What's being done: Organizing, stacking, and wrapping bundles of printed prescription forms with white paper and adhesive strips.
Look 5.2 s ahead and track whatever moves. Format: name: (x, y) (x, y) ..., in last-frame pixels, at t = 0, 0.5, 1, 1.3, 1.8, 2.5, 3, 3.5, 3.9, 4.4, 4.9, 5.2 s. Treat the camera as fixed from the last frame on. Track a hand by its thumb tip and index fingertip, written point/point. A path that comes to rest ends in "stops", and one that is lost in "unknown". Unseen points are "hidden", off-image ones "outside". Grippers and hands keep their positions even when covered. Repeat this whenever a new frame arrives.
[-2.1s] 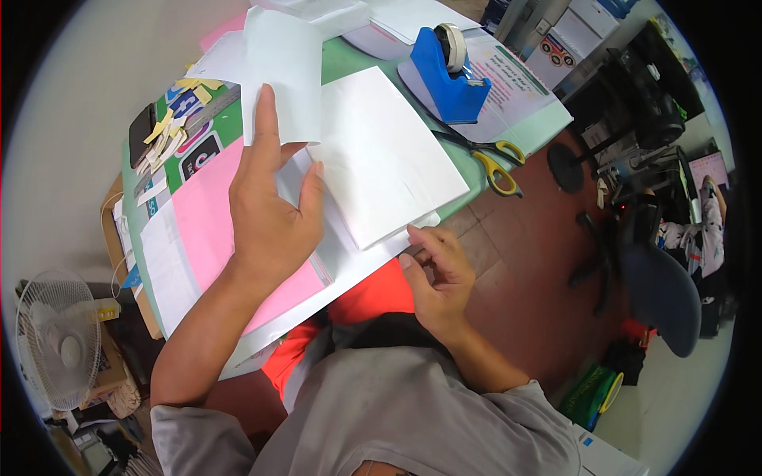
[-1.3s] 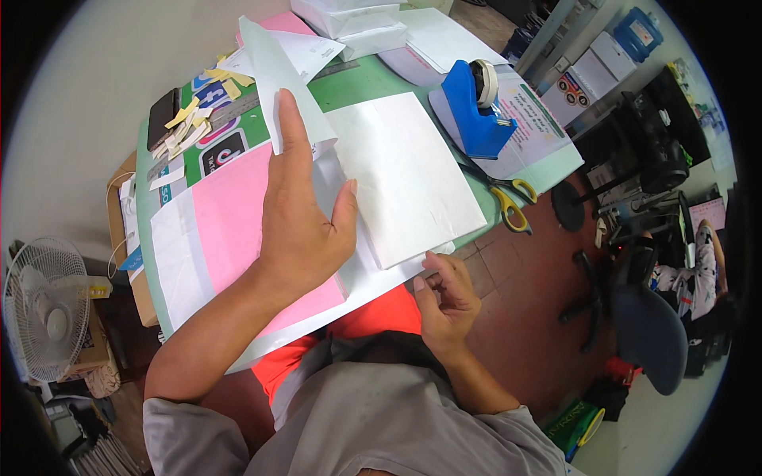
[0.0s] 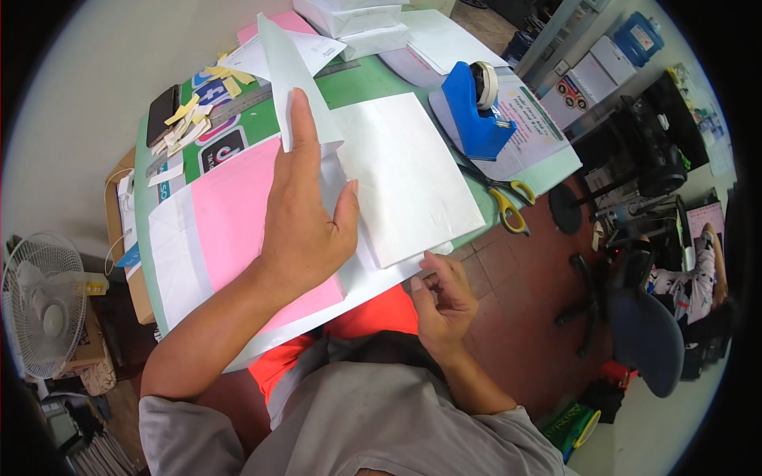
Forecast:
white Rx prescription form: (296, 83) (394, 172) stops
left hand: (343, 188)/(293, 98) (357, 242)/(390, 238) (380, 279)/(398, 245) (397, 271)/(401, 238) (398, 265)/(403, 238) (386, 273)/(399, 241) (401, 259)/(398, 243) (392, 265)/(397, 243) (389, 264)/(397, 242) (387, 266)/(396, 241) (385, 268)/(397, 243) (391, 261)/(398, 243)
right hand: (414, 282)/(424, 253) (450, 280)/(468, 255) (432, 264)/(430, 224) (437, 249)/(431, 215) (440, 249)/(434, 215) (443, 246)/(435, 225) (448, 245)/(439, 228) (480, 193)/(482, 178) (460, 241)/(458, 225) (477, 241)/(478, 219) (438, 252)/(434, 235) (437, 251)/(434, 235)

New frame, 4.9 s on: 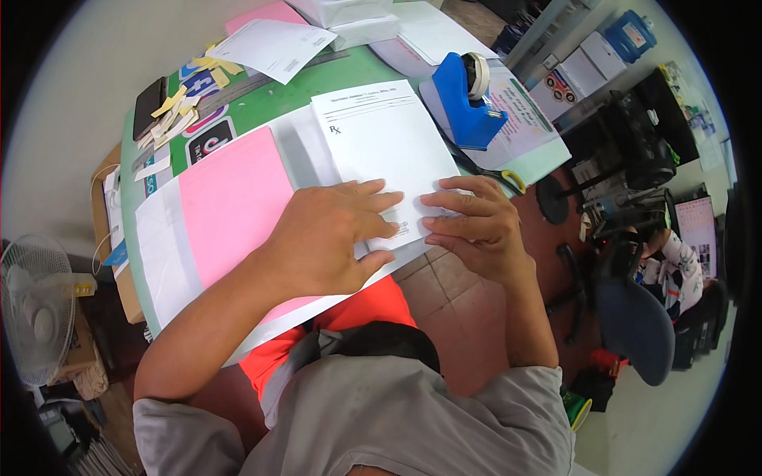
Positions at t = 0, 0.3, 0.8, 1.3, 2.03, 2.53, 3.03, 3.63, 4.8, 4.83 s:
strip of clear tape: hidden hidden hidden hidden (503, 136) (454, 224) (444, 231) (430, 227) hidden hidden
left hand: (379, 257)/(390, 232) (385, 250)/(391, 232) (393, 251)/(402, 229) stops
right hand: (431, 241)/(427, 224) (430, 239)/(427, 223) (508, 111)/(505, 111) (490, 102)/(489, 108) (510, 136)/(505, 136) (441, 239)/(463, 200) (439, 226)/(471, 216) (431, 222)/(466, 209) (440, 236)/(448, 155) (442, 237)/(453, 148)

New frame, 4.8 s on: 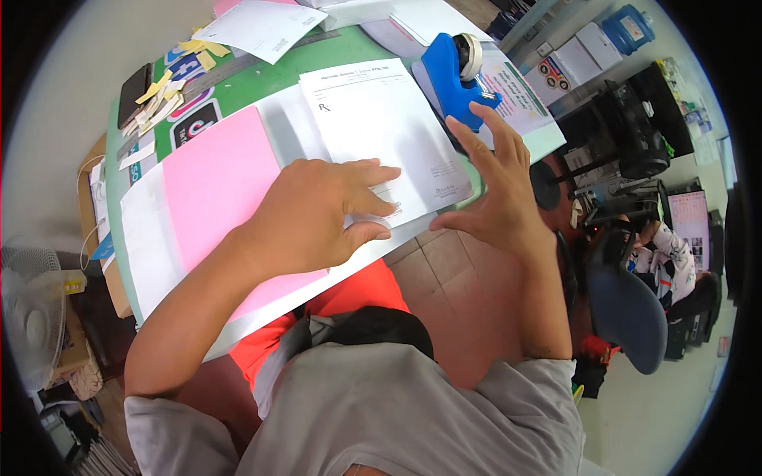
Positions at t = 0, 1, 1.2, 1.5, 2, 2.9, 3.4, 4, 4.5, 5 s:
white Rx prescription form: (383, 140) (368, 131) (388, 138) (394, 136) (390, 141) (390, 89) (382, 111) (389, 118) (388, 120) (387, 110)
white paper-wrapped bundle: (383, 144) (383, 144) (388, 142) (393, 139) (391, 143) (392, 66) (382, 92) (391, 95) stops
left hand: (375, 230)/(389, 209) (294, 99)/(277, 81) (332, 95)/(292, 76) (339, 109)/(313, 103) (332, 110)/(314, 102) (346, 61)/(322, 15) (349, 62)/outside (343, 57)/(348, 6) (323, 49)/(346, 8) (322, 41)/(346, 3)
right hand: (437, 220)/(450, 128) (343, 234)/(350, 180) (422, 126)/(452, 107) (398, 115)/(417, 117) (402, 100)/(405, 107) (463, 75)/outside (456, 55)/outside (486, 77)/(484, 86) (477, 81)/(477, 83) (489, 106)/(486, 106)

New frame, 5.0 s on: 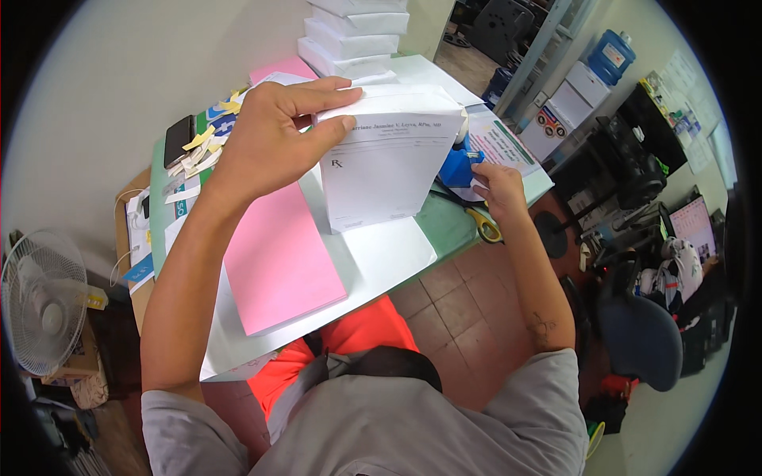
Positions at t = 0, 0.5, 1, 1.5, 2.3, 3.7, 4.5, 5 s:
white Rx prescription form: (383, 169) (377, 171) (376, 172) (375, 171) (374, 171) (369, 52) hidden hidden
white paper-wrapped bundle: (386, 157) (372, 158) (361, 161) (358, 160) (356, 158) (334, 32) outside outside
strip of clear tape: (475, 163) (456, 112) (404, 108) (400, 110) (389, 117) hidden hidden hidden
left hand: (343, 123)/(357, 95) (339, 125)/(354, 95) (340, 126)/(359, 97) (341, 128)/(360, 97) (340, 130)/(357, 101) (338, 30)/(335, 49) (178, 208)/(182, 204) (188, 202)/(192, 204)
right hand: (475, 162)/(474, 162) (473, 121)/(459, 106) (419, 117)/(404, 106) (404, 127)/(404, 105) (393, 135)/(399, 118) (406, 126)/(382, 96) outside (307, 57)/(311, 22)

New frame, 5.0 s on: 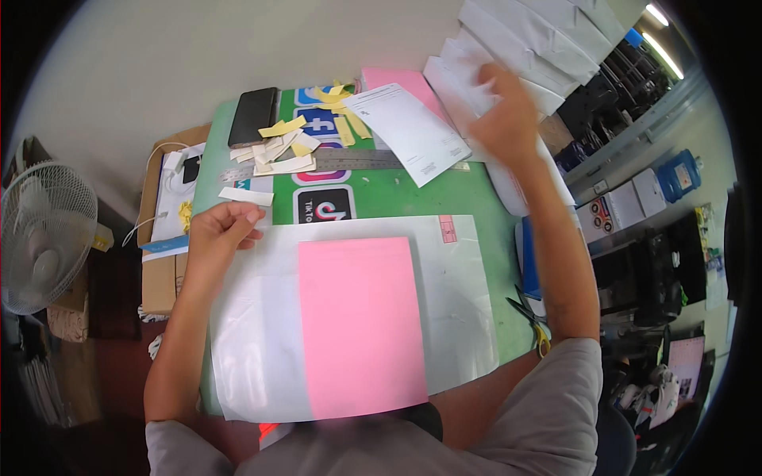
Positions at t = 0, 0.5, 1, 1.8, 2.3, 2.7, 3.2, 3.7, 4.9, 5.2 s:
white Rx prescription form: (407, 131) (407, 131) (393, 116) (354, 63) (351, 58) (409, 18) (504, 239) (490, 251) (488, 266) (488, 266)
white sheet with dense print: hidden hidden hidden hidden hidden hidden hidden (413, 124) (399, 101) (403, 100)
pink cover sheet with top pages: (405, 86) (405, 86) (405, 86) (405, 86) (405, 86) (405, 86) (410, 101) (410, 87) (417, 40) (420, 39)
left hand: (253, 212)/(256, 212) (307, 168)/(305, 166) (314, 171)/(313, 165) (416, 155)/(406, 105) (421, 155)/(391, 102) (409, 152)/(394, 103) (397, 134)/(395, 117) (388, 101)/(386, 98) (391, 11)/(392, 15) (392, 13)/(392, 18)
right hand: (457, 98)/(478, 58) (453, 202)/(440, 181) (436, 148)/(415, 126) (389, 34)/(364, 31) (376, 29)/(349, 28) (434, 17)/(403, 5) (513, 311)/(503, 270) (482, 311)/(483, 274) (416, 142)/(412, 122) (428, 128)/(415, 125)

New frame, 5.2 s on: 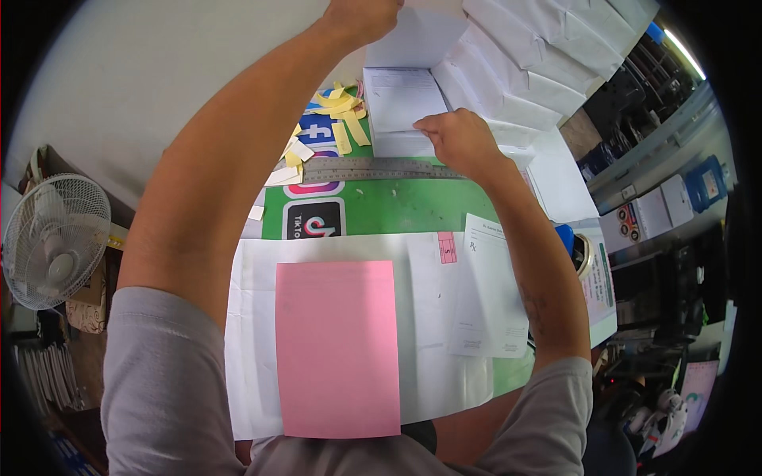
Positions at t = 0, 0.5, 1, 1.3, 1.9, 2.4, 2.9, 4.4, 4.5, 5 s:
white sheet with dense print: (404, 101) (407, 108) (406, 109) (406, 110) (473, 158) (504, 71) (606, 167) (555, 194) stops
pink cover sheet with top pages: (417, 33) (418, 31) (417, 31) (415, 32) (408, 104) stops
yellow-handled scissors: (543, 355) (543, 355) (543, 355) (543, 355) (543, 355) (543, 355) (543, 355) (614, 367) (628, 296) (582, 243)
left hand: (384, 6)/(385, 12) (382, 6)/(385, 11) (375, 9)/(377, 15) (375, 11)/(376, 16) (359, 88)/(343, 90) (343, 177)/(346, 152) (264, 216)/(271, 184) (259, 374)/(250, 318) (264, 377)/(257, 321) (253, 401)/(231, 350)
right hand: (432, 132)/(418, 129) (449, 155)/(430, 146) (445, 154)/(427, 146) (443, 153)/(426, 146) (536, 175)/(529, 164) (603, 123)/(598, 99) (641, 202)/(644, 187) (601, 383)/(610, 345) (614, 321)/(624, 291) (592, 253)/(600, 243)

